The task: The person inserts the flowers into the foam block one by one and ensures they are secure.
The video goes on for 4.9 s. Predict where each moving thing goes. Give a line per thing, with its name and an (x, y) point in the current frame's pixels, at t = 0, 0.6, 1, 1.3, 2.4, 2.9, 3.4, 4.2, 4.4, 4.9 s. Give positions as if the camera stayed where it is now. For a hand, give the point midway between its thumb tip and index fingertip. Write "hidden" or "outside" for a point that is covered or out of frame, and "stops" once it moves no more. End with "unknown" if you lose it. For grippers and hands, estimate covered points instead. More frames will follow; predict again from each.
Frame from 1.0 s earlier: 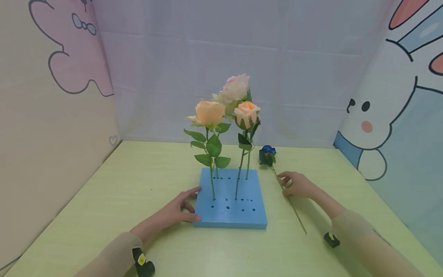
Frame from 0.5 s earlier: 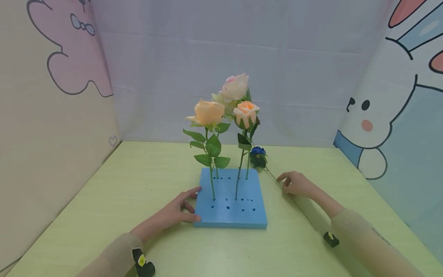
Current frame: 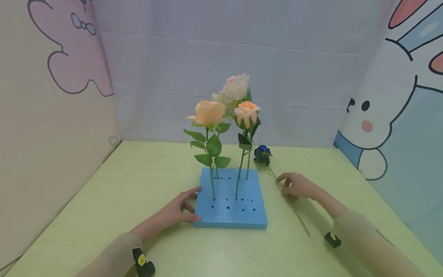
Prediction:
blue rose: (262, 155) (262, 138) (267, 121) (271, 112) (286, 92) (282, 92) (277, 97) (274, 97) (272, 97) (271, 99)
right hand: (278, 187) (276, 177) (276, 169) (277, 164) (273, 153) (268, 153) (263, 156) (259, 157) stops

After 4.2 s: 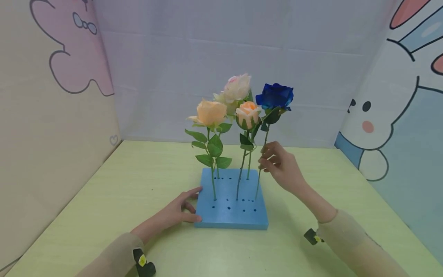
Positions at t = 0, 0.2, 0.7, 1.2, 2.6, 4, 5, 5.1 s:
blue rose: (276, 97) (274, 97) (272, 100) (270, 103) (266, 112) (272, 112) stops
right hand: (260, 157) (258, 157) (257, 158) (255, 161) (251, 168) (253, 172) stops

